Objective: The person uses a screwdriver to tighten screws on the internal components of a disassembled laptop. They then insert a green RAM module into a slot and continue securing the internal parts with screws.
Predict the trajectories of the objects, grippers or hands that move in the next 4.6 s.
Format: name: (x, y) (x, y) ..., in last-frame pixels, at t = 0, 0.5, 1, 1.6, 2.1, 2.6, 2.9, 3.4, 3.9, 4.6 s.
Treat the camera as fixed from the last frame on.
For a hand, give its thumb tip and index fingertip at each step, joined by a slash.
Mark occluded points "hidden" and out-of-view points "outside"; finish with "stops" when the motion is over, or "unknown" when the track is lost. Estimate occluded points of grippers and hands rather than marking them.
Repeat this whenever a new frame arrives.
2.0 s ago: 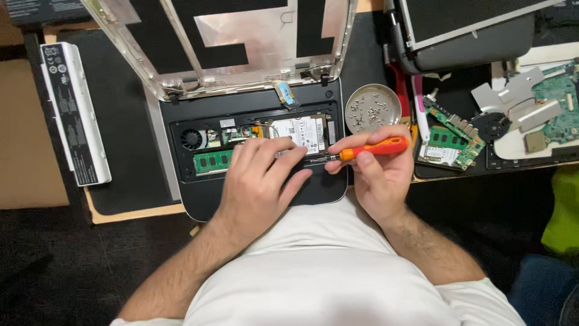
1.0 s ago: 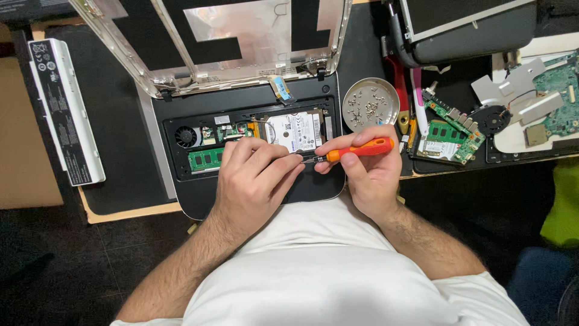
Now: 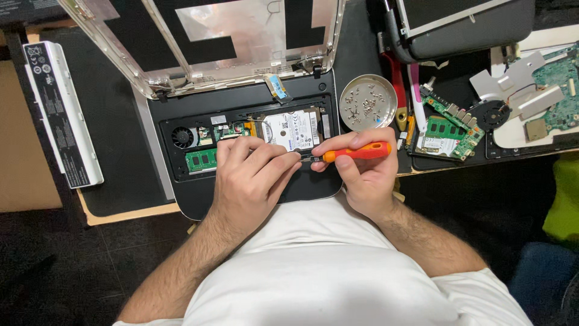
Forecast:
red and orange screwdriver: (350, 153) (351, 156) (352, 157) (351, 158) (380, 154) (359, 154) (342, 159) (391, 154) (387, 153) (376, 157)
left hand: (295, 158)/(298, 158) (296, 157)/(298, 159) (295, 158)/(298, 159) (298, 162)/(300, 154) (319, 178)/(316, 156) (274, 185)/(269, 174) (260, 182)/(257, 172) (265, 182)/(259, 169) (308, 184)/(308, 163) (253, 188)/(243, 178)
right hand: (341, 156)/(356, 143) (338, 158)/(355, 145) (342, 161)/(358, 147) (340, 163)/(357, 147) (371, 158)/(382, 142) (351, 161)/(359, 141) (334, 166)/(343, 145) (393, 157)/(399, 141) (379, 155)/(391, 143) (368, 158)/(385, 144)

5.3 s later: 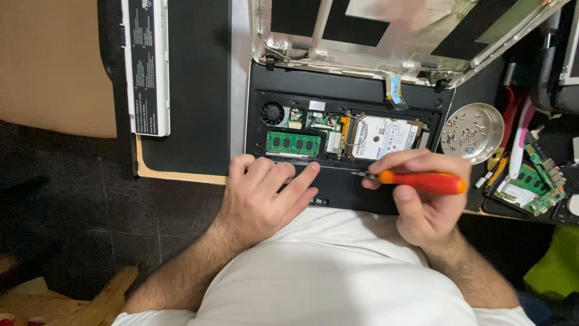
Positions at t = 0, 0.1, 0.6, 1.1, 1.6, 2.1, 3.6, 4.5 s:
red and orange screwdriver: (412, 180) (399, 178) (378, 165) (378, 166) (364, 168) (373, 170) (470, 199) (474, 202)
left hand: (316, 184)/(315, 167) (317, 182)/(315, 166) (300, 192)/(294, 179) (315, 191)/(305, 170) (324, 185)/(317, 165) (325, 185)/(318, 165) (407, 162)/(414, 144) (420, 181)/(413, 176)
right hand: (405, 188)/(416, 166) (389, 183)/(396, 163) (363, 170)/(380, 151) (361, 169)/(380, 153) (347, 171)/(366, 158) (357, 173)/(376, 159) (461, 200)/(470, 189) (467, 204)/(480, 195)

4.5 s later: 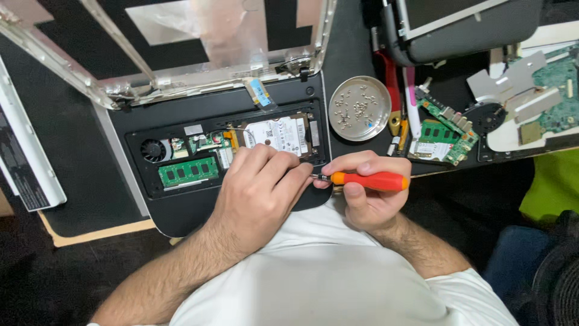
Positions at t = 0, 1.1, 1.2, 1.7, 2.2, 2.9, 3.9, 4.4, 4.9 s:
red and orange screwdriver: (362, 180) (408, 130) (406, 127) (410, 127) (420, 126) (430, 128) (425, 135) (427, 140) (391, 162)
tiny silver screw: hidden hidden hidden hidden hidden hidden (368, 124) (368, 126) (333, 159)
left hand: (312, 173)/(306, 169) (345, 159)/(346, 136) (345, 159)/(345, 135) (345, 161)/(344, 134) (345, 152)/(341, 133) (356, 117)/(346, 119) (361, 123)/(359, 120) (361, 125)/(358, 122) (267, 169)/(258, 172)
right hand: (353, 185)/(369, 170) (390, 124)/(415, 122) (391, 120)/(415, 118) (394, 121)/(419, 118) (410, 121)/(435, 116) (423, 124)/(445, 118) (416, 131)/(440, 124) (409, 134)/(439, 130) (385, 167)/(405, 150)

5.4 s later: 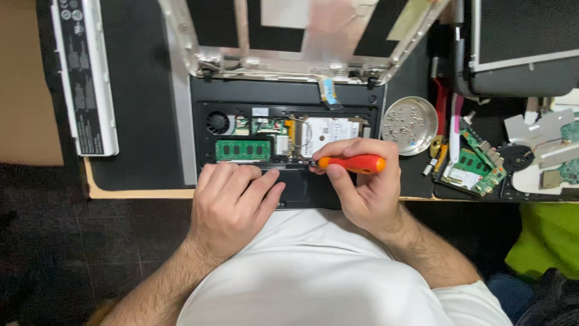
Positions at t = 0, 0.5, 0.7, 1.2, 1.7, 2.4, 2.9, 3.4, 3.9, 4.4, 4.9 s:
red and orange screwdriver: (347, 164) (358, 158) (424, 167) (417, 182) (409, 181) (407, 174) (403, 178) (403, 178) (407, 172) (405, 175) (405, 177)
tiny silver screw: (299, 162) (346, 160) (363, 160) (373, 166) stops
left hand: (280, 180)/(278, 174) (276, 178)/(275, 168) (308, 188)/(299, 166) (352, 190)/(357, 169) (349, 186)/(357, 170) (351, 188)/(358, 170) stops
right hand: (332, 165)/(348, 152) (343, 157)/(363, 148) (419, 162)/(439, 158) (404, 179)/(431, 176) (395, 177)/(419, 175) (393, 171)/(417, 166) (386, 176)/(408, 168) (386, 174)/(408, 168) (392, 170)/(417, 166) stops

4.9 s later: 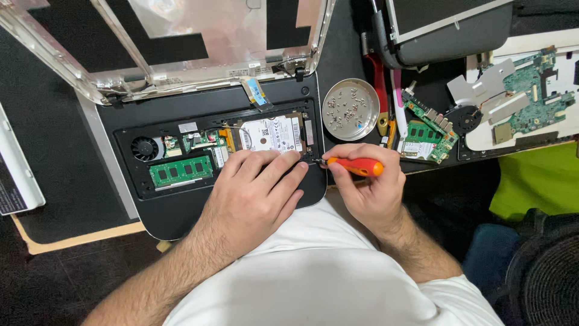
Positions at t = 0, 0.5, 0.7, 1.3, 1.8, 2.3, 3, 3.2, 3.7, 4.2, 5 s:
red and orange screwdriver: (350, 165) (352, 163) (351, 163) (347, 165) (330, 165) (327, 165) (328, 165) (327, 165) (324, 165) (319, 164) (326, 163)
right hand: (335, 164)/(357, 155) (336, 163)/(361, 156) (335, 163)/(359, 155) (329, 166)/(351, 155) (340, 172)/(343, 165) (322, 175)/(362, 174) (322, 179)/(367, 174) (352, 167)/(346, 168) (323, 170)/(356, 174) (325, 170)/(343, 167) (328, 174)/(343, 161)

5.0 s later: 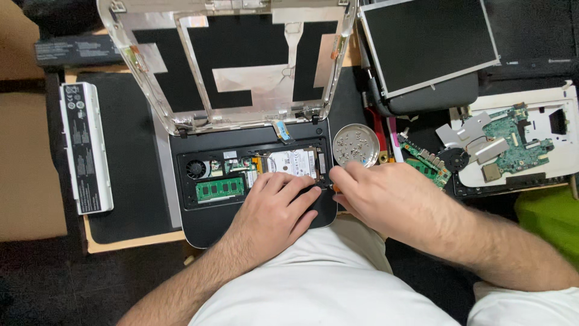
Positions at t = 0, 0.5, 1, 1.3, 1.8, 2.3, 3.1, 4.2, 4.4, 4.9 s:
red and orange screwdriver: (336, 187) (335, 190) (330, 189) (327, 188) (325, 189) (325, 189) hidden (388, 173) (374, 152) (370, 151)
right hand: (337, 197)/(349, 187) (340, 202)/(349, 189) (370, 198)/(352, 193) (330, 190)/(355, 193) (329, 191)/(353, 194) (328, 195)/(353, 197) (350, 191)/(353, 197) (378, 172)/(383, 163) (366, 148)/(372, 143) (361, 147)/(368, 143)

